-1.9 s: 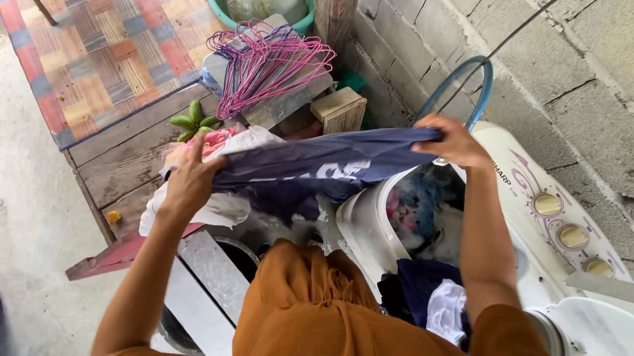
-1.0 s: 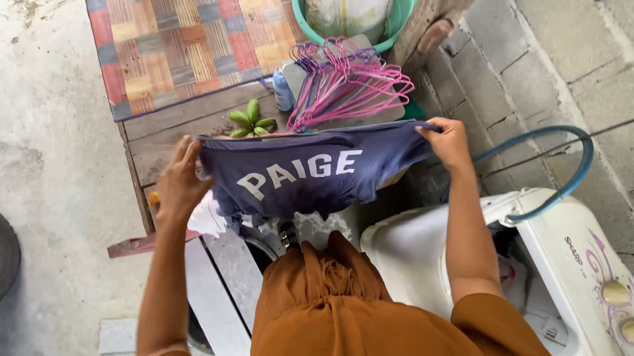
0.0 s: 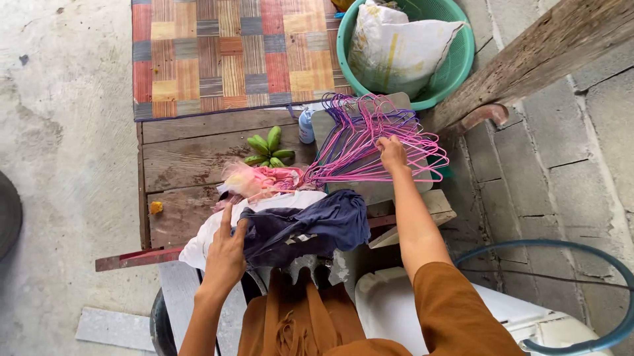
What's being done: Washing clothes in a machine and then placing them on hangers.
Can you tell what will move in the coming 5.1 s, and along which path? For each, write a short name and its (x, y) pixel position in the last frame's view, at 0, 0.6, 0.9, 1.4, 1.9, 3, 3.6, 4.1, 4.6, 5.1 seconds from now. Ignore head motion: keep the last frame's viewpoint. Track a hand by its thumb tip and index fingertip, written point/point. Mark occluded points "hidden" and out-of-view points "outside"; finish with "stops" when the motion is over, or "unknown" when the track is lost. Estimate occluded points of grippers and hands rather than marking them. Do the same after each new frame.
navy PAIGE T-shirt: (302, 227) (303, 229) (303, 229) (297, 240) (283, 241) (284, 248) (308, 246) (329, 275) (298, 299) (299, 296)
bright pink hanger: (381, 163) (374, 167) (357, 212) (295, 249) (263, 242) (264, 257) (327, 279) outside outside outside
left hand: (232, 251)/(244, 219) (230, 253)/(232, 215) (219, 256)/(220, 217) (233, 252)/(238, 220) (220, 255)/(223, 247) (229, 262)/(244, 253) (211, 295)/(220, 264) outside/(188, 345) outside outside
right hand: (379, 145)/(377, 143) (357, 149)/(356, 147) (349, 212)/(345, 205) (281, 249)/(290, 244) (360, 189)/(364, 188) (279, 257)/(299, 234) (328, 278)/(337, 274) outside outside outside

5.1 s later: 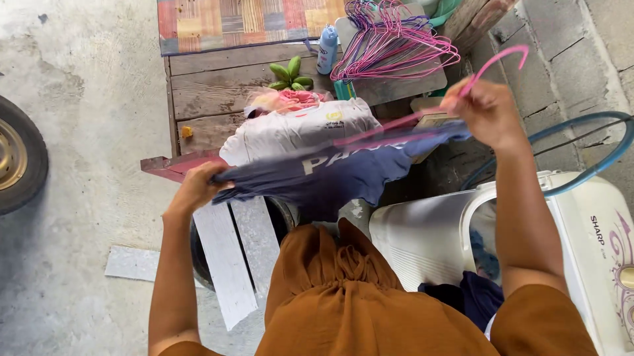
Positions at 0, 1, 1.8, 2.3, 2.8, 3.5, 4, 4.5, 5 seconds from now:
navy PAIGE T-shirt: (337, 170) (299, 143) (322, 129) stops
bright pink hanger: (436, 111) (288, 79) hidden hidden hidden hidden hidden hidden hidden
pile of dark and white underwear: (466, 300) (466, 300) (466, 300) (526, 344) (521, 347) (521, 345) outside stops
left hand: (235, 187)/(231, 165) (214, 164)/(200, 142) (418, 149)/(445, 141) outside outside outside outside outside outside
right hand: (455, 92)/(455, 99) (289, 65)/(295, 67) (513, 240)/(515, 236) outside (504, 355)/(503, 352) outside/(511, 353) outside outside outside

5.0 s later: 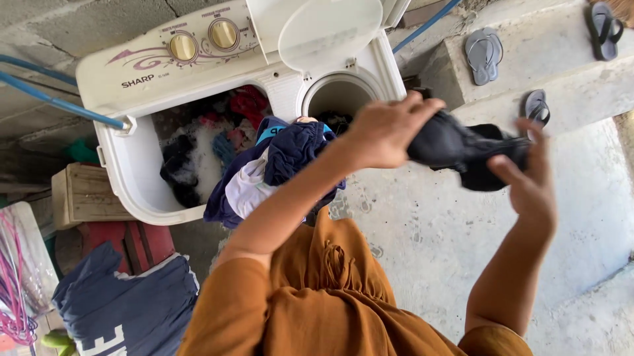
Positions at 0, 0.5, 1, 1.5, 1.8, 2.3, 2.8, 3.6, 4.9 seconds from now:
black bra: (466, 150) (295, 187) (281, 208) (278, 201) stops
black-and-white patterned garment: (337, 123) (337, 123) (337, 123) (342, 130) (338, 128) (342, 112) (348, 27) outside outside
pile of dark and white underwear: (272, 168) (284, 173) (265, 188) (276, 190) (273, 190) (272, 196) (261, 202) stops
left hand: (400, 159)/(436, 105) (269, 204)/(276, 144) (306, 167)/(298, 151) (308, 155)/(300, 144) (309, 150)/(302, 139) (312, 158)/(305, 134) (317, 12)/(316, 7) outside outside
right hand: (490, 154)/(517, 123) (328, 147)/(342, 140) (303, 170)/(308, 168) (341, 134)/(348, 113) (346, 144)/(353, 141) (339, 88)/(344, 96) (400, 18)/outside outside (132, 264)/(134, 254)

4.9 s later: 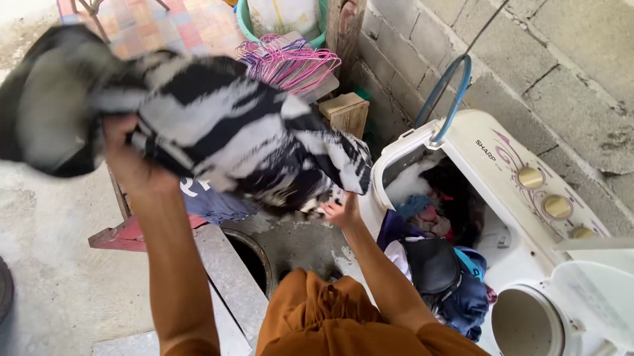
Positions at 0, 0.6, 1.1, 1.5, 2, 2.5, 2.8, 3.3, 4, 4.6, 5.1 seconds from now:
black-and-white patterned garment: (218, 124) (247, 149) (242, 118) (240, 120) (230, 136) (237, 81) (240, 77) (247, 95) (249, 103) (254, 110) (253, 102)
left hand: (130, 109)/(136, 82) (250, 142)/(238, 113) (219, 94)/(226, 109) (171, 108)/(167, 94) (173, 133)/(175, 138) (216, 93)/(205, 81) (221, 98)/(211, 86) (241, 97)/(225, 88) (257, 103)/(238, 94) (241, 115)/(234, 104) (244, 110)/(238, 99)
right hand: (356, 182)/(357, 178) (241, 138)/(234, 122) (270, 39)/(276, 37) (295, 33)/(300, 31) (288, 94)/(294, 85) (294, 56)/(294, 51) (293, 52)/(293, 50) (284, 41)/(286, 42) (268, 62)/(276, 65) (320, 65)/(317, 63) (307, 63)/(314, 65)

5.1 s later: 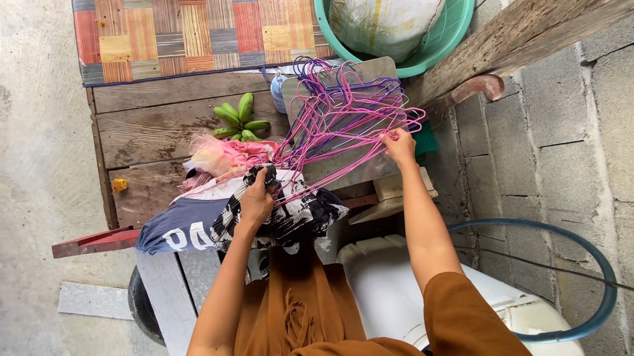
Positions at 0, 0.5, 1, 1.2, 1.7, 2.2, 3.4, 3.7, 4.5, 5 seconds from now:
left hand: (269, 189)/(266, 169) (256, 197)/(254, 174) (269, 185)/(264, 168) (291, 188)/(281, 178) (292, 173)/(291, 163) (286, 181)/(287, 170) (267, 164)/(270, 164) (265, 166)/(268, 167) (251, 159)/(250, 163) (247, 153)/(248, 155)
right hand: (379, 133)/(386, 135) (388, 135)/(391, 135) (396, 130)/(397, 131) (393, 130)/(394, 131) (390, 136)/(392, 129) (368, 139)/(373, 138) (377, 137)/(394, 117) (367, 147)/(381, 117) (372, 137)/(377, 122) (381, 133)/(385, 123)

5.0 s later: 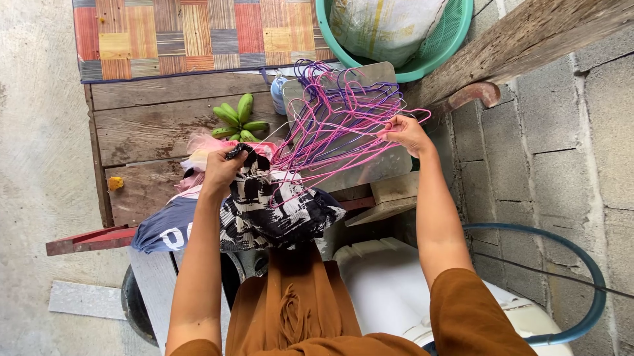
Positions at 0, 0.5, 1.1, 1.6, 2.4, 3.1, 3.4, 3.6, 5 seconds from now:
black-and-white patterned garment: (277, 206) (283, 209) (282, 216) (284, 219) (285, 216) (284, 223) (284, 225) (284, 228) (244, 254)
tangled bunch of pink and purple hangers: (345, 121) (344, 121) (348, 124) (351, 123) (352, 120) (352, 120) (353, 124) (352, 124) (331, 156)
pale pink wire hanger: hidden hidden hidden hidden hidden (333, 161) (334, 162) (337, 158) (206, 229)
left hand: (247, 153)/(249, 155) (265, 162)/(266, 166) (273, 175)/(272, 172) (284, 179)/(283, 173) (280, 186)/(282, 181) (282, 181)/(285, 183) (286, 181)/(289, 182) (288, 181)/(292, 181) (217, 223)/(213, 217)
right hand: (381, 135)/(385, 126) (375, 136)/(381, 131) (398, 138)/(396, 130) (387, 156)/(387, 145) (393, 144)/(382, 139) (387, 138)/(384, 138) (388, 139)/(384, 139) (390, 141)/(389, 138) (246, 219)/(241, 208)

